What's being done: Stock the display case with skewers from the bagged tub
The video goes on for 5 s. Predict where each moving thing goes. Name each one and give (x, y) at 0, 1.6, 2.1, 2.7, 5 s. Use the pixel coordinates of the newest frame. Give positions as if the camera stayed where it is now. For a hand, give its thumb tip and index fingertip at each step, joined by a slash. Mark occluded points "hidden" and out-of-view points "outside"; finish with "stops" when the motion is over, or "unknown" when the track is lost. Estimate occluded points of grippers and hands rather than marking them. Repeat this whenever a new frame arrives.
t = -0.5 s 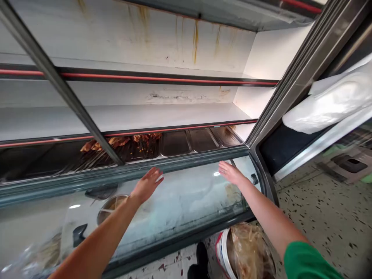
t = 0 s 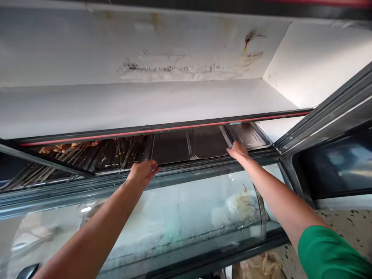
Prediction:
dark steel tray: (170, 146) (232, 140) (222, 175) hidden (1, 193)
left hand: (156, 162)/(152, 160) (210, 148)/(207, 150) (195, 198)/(188, 206) unknown

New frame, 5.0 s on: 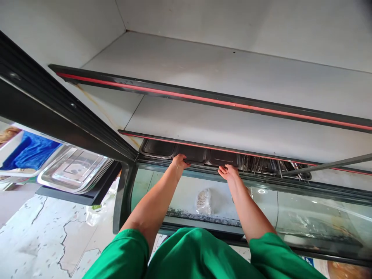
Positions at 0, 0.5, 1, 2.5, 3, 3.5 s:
dark steel tray: (222, 158) (225, 156) (232, 160) (159, 150) (170, 157) (152, 226)
left hand: (187, 156)/(183, 155) (193, 157)/(193, 158) (196, 155)/(196, 157) (161, 154)/(163, 156) (55, 278)/(62, 278) unknown
right hand: (225, 165)/(225, 164) (225, 161)/(225, 164) (234, 158)/(235, 161) (172, 148)/(173, 150) (179, 164)/(184, 163) (167, 245)/(175, 233)

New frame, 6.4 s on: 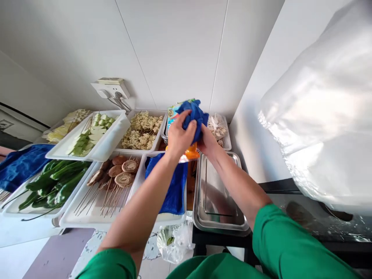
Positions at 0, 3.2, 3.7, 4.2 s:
small blue cloth: (192, 118) (237, 180) stops
orange food packet: (187, 151) (229, 203) stops
shiny steel tray: (220, 194) outside outside outside
right hand: (195, 122)/(188, 123) outside outside outside

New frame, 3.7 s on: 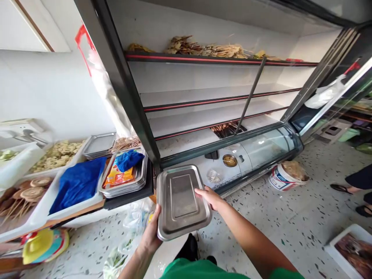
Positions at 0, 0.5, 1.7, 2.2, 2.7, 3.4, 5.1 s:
shiny steel tray: (182, 200) (203, 165) (168, 149) (169, 148) (169, 148) (169, 148) hidden
shiny steel tray: hidden hidden hidden (189, 168) (198, 150) (190, 143) hidden
left hand: (162, 205)/(170, 204) (191, 172)/(191, 173) unknown
right hand: (194, 191)/(195, 190) (221, 167)/(223, 172) (174, 144)/(175, 147) (200, 161)/(202, 162) (205, 143)/(209, 145) (195, 138)/(197, 140) unknown

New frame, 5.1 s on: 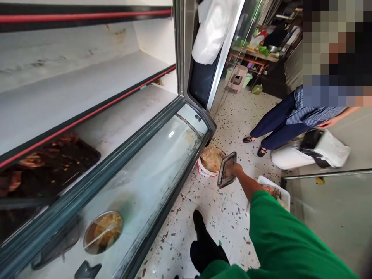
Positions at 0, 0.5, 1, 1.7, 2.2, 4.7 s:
shiny steel tray: hidden hidden (194, 185) (157, 144) (162, 104) (163, 99)
shiny steel tray: hidden hidden hidden hidden (150, 143) (144, 115)

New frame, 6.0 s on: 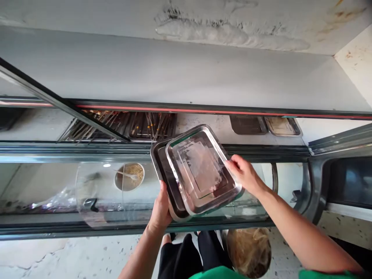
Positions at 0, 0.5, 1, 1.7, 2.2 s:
shiny steel tray: (203, 169) (207, 124) stops
shiny steel tray: (171, 184) (168, 196) (165, 202) (144, 220) (123, 224)
left hand: (166, 181)/(178, 178) (141, 200)/(157, 193) (136, 210)/(150, 203) (110, 230)/(131, 218) (83, 242)/(104, 228)
right hand: (224, 162)/(231, 170) (224, 118)/(224, 123) (206, 138)/(206, 136) unknown

